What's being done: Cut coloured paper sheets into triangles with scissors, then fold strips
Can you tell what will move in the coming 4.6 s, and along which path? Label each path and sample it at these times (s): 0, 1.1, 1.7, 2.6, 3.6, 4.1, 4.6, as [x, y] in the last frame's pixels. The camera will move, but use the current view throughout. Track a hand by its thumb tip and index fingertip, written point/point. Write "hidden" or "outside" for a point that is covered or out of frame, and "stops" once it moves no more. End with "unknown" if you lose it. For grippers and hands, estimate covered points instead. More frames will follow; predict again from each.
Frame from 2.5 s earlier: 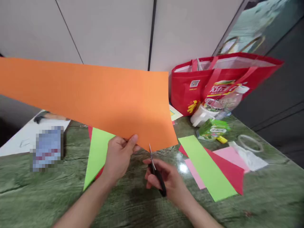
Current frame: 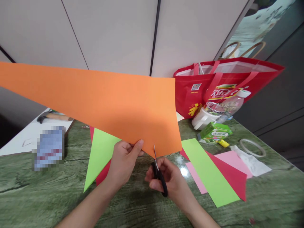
folded orange paper sheet: [120, 106] [130, 115] [129, 114] [117, 114] [121, 121] [120, 119] [120, 118]
left hand: [145, 142]/[144, 150] [148, 143]/[148, 144] [148, 143]/[149, 142] [140, 137]/[136, 133] [144, 141]/[138, 135] stops
right hand: [148, 187]/[160, 171] [153, 176]/[156, 164] [153, 175]/[156, 166] [153, 181]/[153, 164] [155, 175]/[155, 162] stops

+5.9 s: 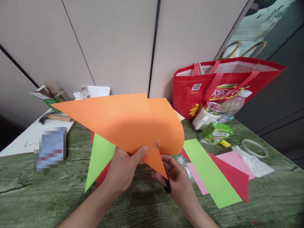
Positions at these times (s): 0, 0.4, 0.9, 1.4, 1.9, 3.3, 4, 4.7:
black-handled scissors: [167, 180] [167, 181] [167, 181] [166, 179] [166, 174] [161, 145] stops
left hand: [150, 146]/[146, 141] [149, 146]/[145, 140] [149, 146]/[146, 142] [144, 141]/[141, 135] [143, 142]/[139, 135] [146, 146]/[144, 141] [146, 146]/[143, 142] [141, 142]/[137, 132]
right hand: [153, 177]/[159, 160] [152, 178]/[158, 161] [153, 175]/[157, 163] [153, 175]/[159, 163] [155, 172]/[158, 158] [155, 173]/[159, 161] [154, 173]/[158, 161] [155, 171]/[159, 159]

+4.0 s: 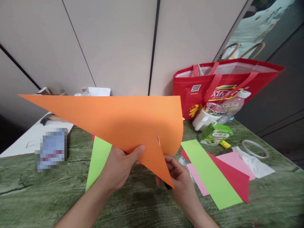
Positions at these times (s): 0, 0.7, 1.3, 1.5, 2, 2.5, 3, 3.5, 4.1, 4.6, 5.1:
black-handled scissors: [160, 143] [161, 144] [169, 168] [164, 142] [164, 142] [164, 142] [163, 141] [163, 140] [163, 140] [167, 153] [171, 167]
folded orange paper sheet: [123, 125] [125, 126] [128, 130] [129, 130] [130, 130] [130, 130] [130, 129] [131, 129] [131, 130] [138, 130] [136, 132]
left hand: [146, 146]/[143, 142] [141, 142]/[137, 132] [145, 146]/[141, 139] [146, 147]/[143, 138] [146, 146]/[141, 138] [146, 146]/[142, 138] [146, 147]/[141, 138] [146, 147]/[142, 140] [147, 147]/[142, 139] [143, 142]/[142, 135] [143, 143]/[137, 133]
right hand: [154, 173]/[158, 162] [155, 171]/[159, 159] [159, 167]/[161, 156] [157, 169]/[161, 156] [158, 170]/[162, 157] [157, 171]/[160, 158] [158, 171]/[161, 158] [157, 171]/[163, 158] [158, 171]/[162, 158] [159, 168]/[164, 159] [158, 169]/[162, 156]

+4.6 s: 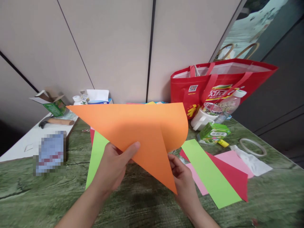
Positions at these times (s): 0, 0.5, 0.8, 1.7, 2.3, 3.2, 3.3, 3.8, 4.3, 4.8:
black-handled scissors: [165, 153] [169, 167] [167, 140] [168, 140] stops
folded orange paper sheet: [136, 132] [134, 133] [139, 137] [138, 138] [138, 139] [141, 138] [139, 138] [141, 142] stops
left hand: [141, 143]/[140, 137] [141, 144]/[135, 134] [145, 148]/[140, 140] [145, 149]/[141, 142] [145, 149]/[141, 143] [142, 144]/[136, 134] [140, 143]/[134, 132] [142, 148]/[136, 135] [145, 149]/[138, 137] [145, 148]/[138, 135]
right hand: [157, 169]/[162, 160] [157, 170]/[160, 157] [160, 166]/[162, 154] [163, 164]/[162, 155] [162, 165]/[164, 156] [160, 167]/[164, 158] [159, 167]/[163, 158] [160, 166]/[163, 154] [162, 164]/[164, 153] [162, 163]/[164, 154]

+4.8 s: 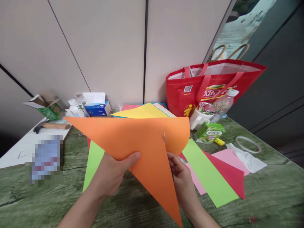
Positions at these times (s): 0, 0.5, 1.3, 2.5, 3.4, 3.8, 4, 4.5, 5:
black-handled scissors: [165, 140] [152, 170] [148, 169] [149, 170] [151, 169] stops
folded orange paper sheet: [138, 146] [126, 165] [122, 168] [122, 171] [123, 171] stops
left hand: [141, 150]/[134, 138] [125, 166]/[118, 155] [121, 169]/[116, 165] [122, 174]/[119, 169] [125, 175]/[119, 170] [124, 174]/[119, 171] [124, 174]/[120, 171] [126, 176]/[122, 173] [126, 176]/[123, 173]
right hand: [159, 165]/[160, 156] [146, 172]/[147, 164] [143, 173]/[144, 165] [144, 176]/[146, 165] [145, 174]/[147, 165] [145, 174]/[147, 166] [145, 174]/[146, 167] [147, 173]/[149, 163] [146, 173]/[148, 164]

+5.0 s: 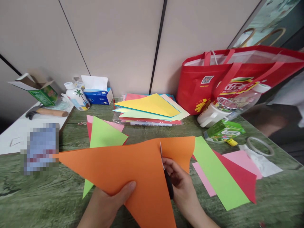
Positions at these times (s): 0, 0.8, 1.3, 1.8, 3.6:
black-handled scissors: [165, 170] [165, 169] [166, 169] [166, 168] [197, 134]
folded orange paper sheet: [133, 172] [133, 171] [134, 172] [135, 173] [99, 155]
orange paper strip: hidden hidden hidden [178, 152] [219, 183]
left hand: [135, 178]/[130, 172] [136, 179]/[130, 171] [137, 180]/[130, 172] [138, 182]/[129, 171] [96, 148]/[76, 138]
right hand: [158, 175]/[159, 164] [158, 174]/[159, 166] [159, 174]/[160, 164] [160, 172]/[162, 162] [198, 139]/[193, 132]

